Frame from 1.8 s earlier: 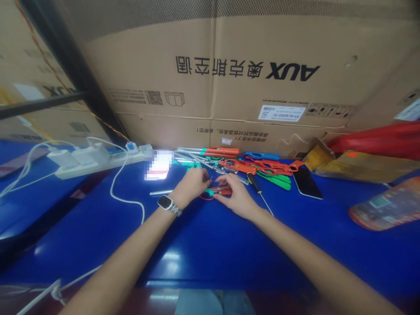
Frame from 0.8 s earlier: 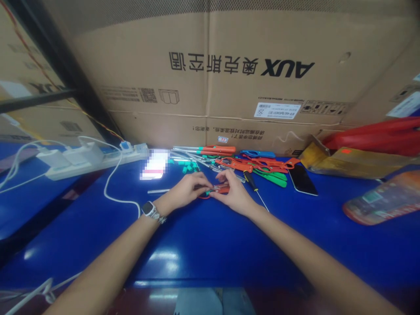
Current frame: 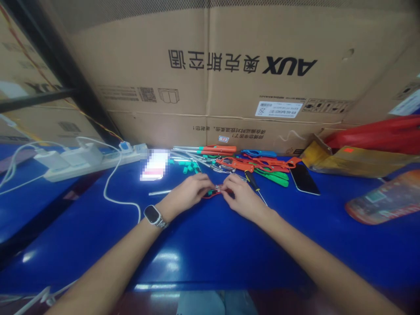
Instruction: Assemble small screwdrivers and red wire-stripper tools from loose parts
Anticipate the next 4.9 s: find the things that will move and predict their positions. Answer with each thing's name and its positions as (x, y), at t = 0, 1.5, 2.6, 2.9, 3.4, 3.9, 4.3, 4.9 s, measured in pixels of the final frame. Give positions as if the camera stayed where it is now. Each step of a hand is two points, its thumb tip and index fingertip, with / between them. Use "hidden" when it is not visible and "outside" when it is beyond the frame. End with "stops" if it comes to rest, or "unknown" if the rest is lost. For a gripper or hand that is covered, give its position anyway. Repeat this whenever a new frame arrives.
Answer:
left hand: (210, 189)/(217, 192) (213, 192)/(214, 185) (202, 186)/(206, 189) (201, 185)/(206, 188) (200, 191)/(206, 192) (204, 195)/(204, 183) (204, 194)/(201, 191) (202, 194)/(203, 189)
right hand: (223, 191)/(222, 195) (220, 190)/(222, 192) (222, 189)/(224, 193) (222, 189)/(224, 193) (223, 188)/(225, 193) (223, 188)/(223, 191) (206, 184)/(205, 185) (211, 185)/(206, 186)

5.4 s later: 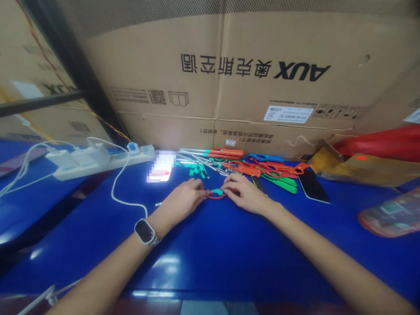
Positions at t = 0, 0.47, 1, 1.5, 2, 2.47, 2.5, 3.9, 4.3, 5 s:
red tool body with green trigger: (219, 193) (219, 191) (224, 189) (225, 191) (224, 190) (221, 190) (221, 189) (225, 191) (223, 191) (228, 189)
left hand: (208, 196)/(210, 198) (202, 194)/(209, 192) (221, 196)/(225, 190) (221, 196)/(224, 190) (221, 198)/(223, 185) (212, 178)/(212, 178) (213, 180)/(212, 178) (219, 196)/(221, 191) stops
right hand: (225, 191)/(219, 192) (226, 196)/(222, 193) (230, 193)/(225, 189) (230, 194)/(226, 193) (232, 190)/(228, 191) (234, 187)/(230, 188) (233, 186)/(229, 187) (232, 191)/(229, 190) (230, 193)/(227, 192) (241, 173)/(237, 169)

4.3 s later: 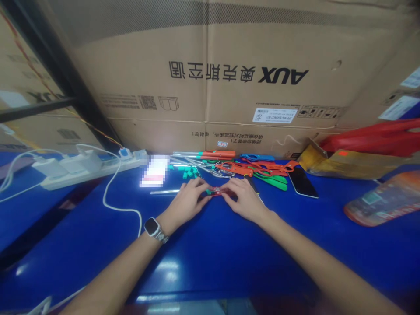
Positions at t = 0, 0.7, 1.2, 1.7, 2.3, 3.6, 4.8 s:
red tool body with green trigger: (217, 192) (221, 190) (221, 190) (216, 191) (217, 191) (207, 186) (207, 192)
red plastic casing half: hidden hidden (236, 166) (224, 185) (221, 202) (212, 185) (210, 190)
left hand: (211, 196)/(213, 192) (211, 195)/(214, 190) (212, 194)/(216, 190) (212, 195)/(216, 190) (212, 195)/(215, 190) (213, 196)/(200, 176) (204, 197)/(205, 192)
right hand: (223, 194)/(220, 192) (233, 173)/(229, 170) (232, 167)/(233, 165) (223, 173)/(220, 171) (228, 205)/(224, 195) (212, 193)/(209, 183) (209, 201)/(204, 189)

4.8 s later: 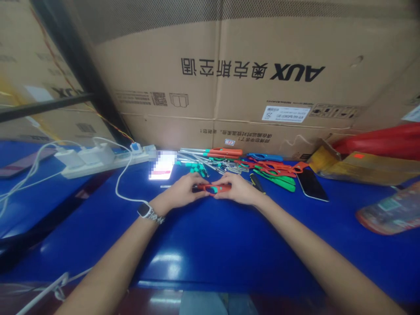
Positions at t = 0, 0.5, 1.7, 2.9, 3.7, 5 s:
red tool body with green trigger: (213, 188) (216, 191) (220, 180) (217, 185) (207, 193) (198, 183)
red plastic casing half: (216, 187) (219, 189) (222, 181) (217, 185) hidden (198, 183)
silver metal tube: (167, 186) (167, 186) (177, 159) (247, 170) (241, 172) (225, 168)
left hand: (210, 193)/(210, 188) (217, 198)/(213, 189) (211, 178)/(206, 164) (224, 186)/(220, 192) (220, 188)/(214, 197) (211, 184)/(205, 191)
right hand: (214, 197)/(210, 185) (219, 191)/(220, 191) (221, 186)/(226, 189) (228, 170)/(232, 181) (223, 172)/(228, 183) (241, 160)/(237, 163)

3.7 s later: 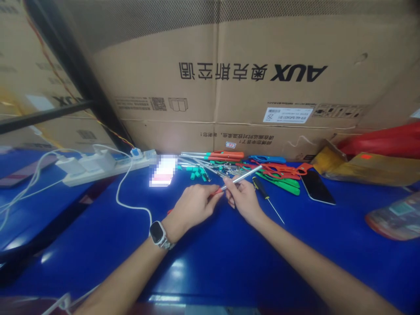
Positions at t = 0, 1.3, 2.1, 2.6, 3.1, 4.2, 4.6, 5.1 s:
red tool body with green trigger: (209, 199) (199, 188) (205, 193) (206, 192) (209, 193) (209, 193) (210, 185) (219, 186)
red plastic casing half: hidden (199, 188) (205, 193) (206, 192) (209, 193) (209, 193) (210, 184) (219, 186)
silver metal tube: (243, 177) (226, 172) (232, 178) (233, 177) (241, 176) (243, 174) (257, 167) (253, 156)
small green plastic collar: hidden hidden hidden hidden (216, 190) (213, 190) (230, 179) (236, 174)
left hand: (222, 194)/(215, 203) (212, 190)/(206, 197) (216, 192)/(215, 195) (214, 195)/(212, 187) (212, 196)/(212, 184) (214, 195)/(215, 183) (218, 191)/(208, 195) (224, 189)/(220, 199)
right hand: (224, 177)/(229, 188) (243, 164)/(238, 167) (233, 174)/(237, 172) (216, 188)/(218, 185) (212, 182)/(228, 192) (214, 187)/(217, 190) (231, 172)/(231, 176) (230, 172)/(229, 178)

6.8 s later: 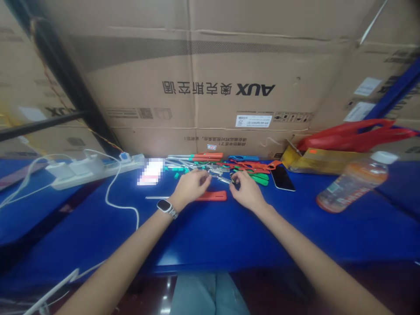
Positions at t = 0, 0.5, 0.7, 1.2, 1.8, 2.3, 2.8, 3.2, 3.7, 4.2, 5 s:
red tool body with green trigger: (211, 196) (211, 193) (201, 191) (191, 190) stops
red plastic casing half: (213, 196) (212, 193) (202, 190) (193, 189) stops
silver metal tube: (160, 198) (157, 196) (146, 197) (139, 192) stops
black and yellow screwdriver: (236, 183) (238, 182) (221, 168) (206, 165) (211, 165) (214, 163) (220, 163) (216, 164) stops
left hand: (211, 176)/(206, 184) (220, 199)/(217, 193) (210, 196)/(207, 192) (184, 174)/(185, 179) (188, 176)/(188, 177) (195, 175)/(196, 177) (197, 175)/(198, 175) (196, 180)/(194, 181) (197, 182)/(195, 184) stops
right hand: (230, 185)/(230, 181) (232, 177)/(239, 181) (217, 165)/(224, 167) (199, 164)/(204, 166) (204, 163)/(207, 165) (207, 161)/(209, 164) (212, 162)/(215, 164) (208, 162)/(211, 165) (206, 164)/(208, 166) stops

